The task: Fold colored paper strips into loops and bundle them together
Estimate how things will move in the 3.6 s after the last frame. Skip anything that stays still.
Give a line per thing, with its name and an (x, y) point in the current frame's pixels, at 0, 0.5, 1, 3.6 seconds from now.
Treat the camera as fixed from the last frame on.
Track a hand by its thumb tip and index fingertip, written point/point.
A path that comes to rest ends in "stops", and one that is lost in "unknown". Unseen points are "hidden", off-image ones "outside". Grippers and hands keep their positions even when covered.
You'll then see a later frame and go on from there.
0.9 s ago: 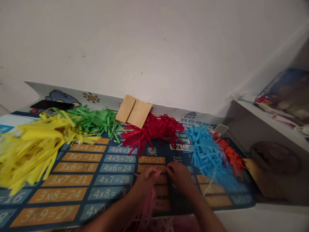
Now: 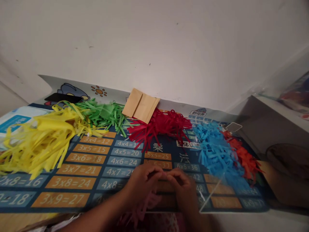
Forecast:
bunch of pink paper strips: (149, 197) (145, 198) (145, 197) (154, 200)
left hand: (162, 173)/(164, 176) (162, 176)/(164, 180) (161, 179)/(163, 182) (165, 182)/(162, 179)
right hand: (168, 175)/(167, 178) (167, 178)/(166, 181) (166, 179)/(164, 181) (214, 184)/(205, 184)

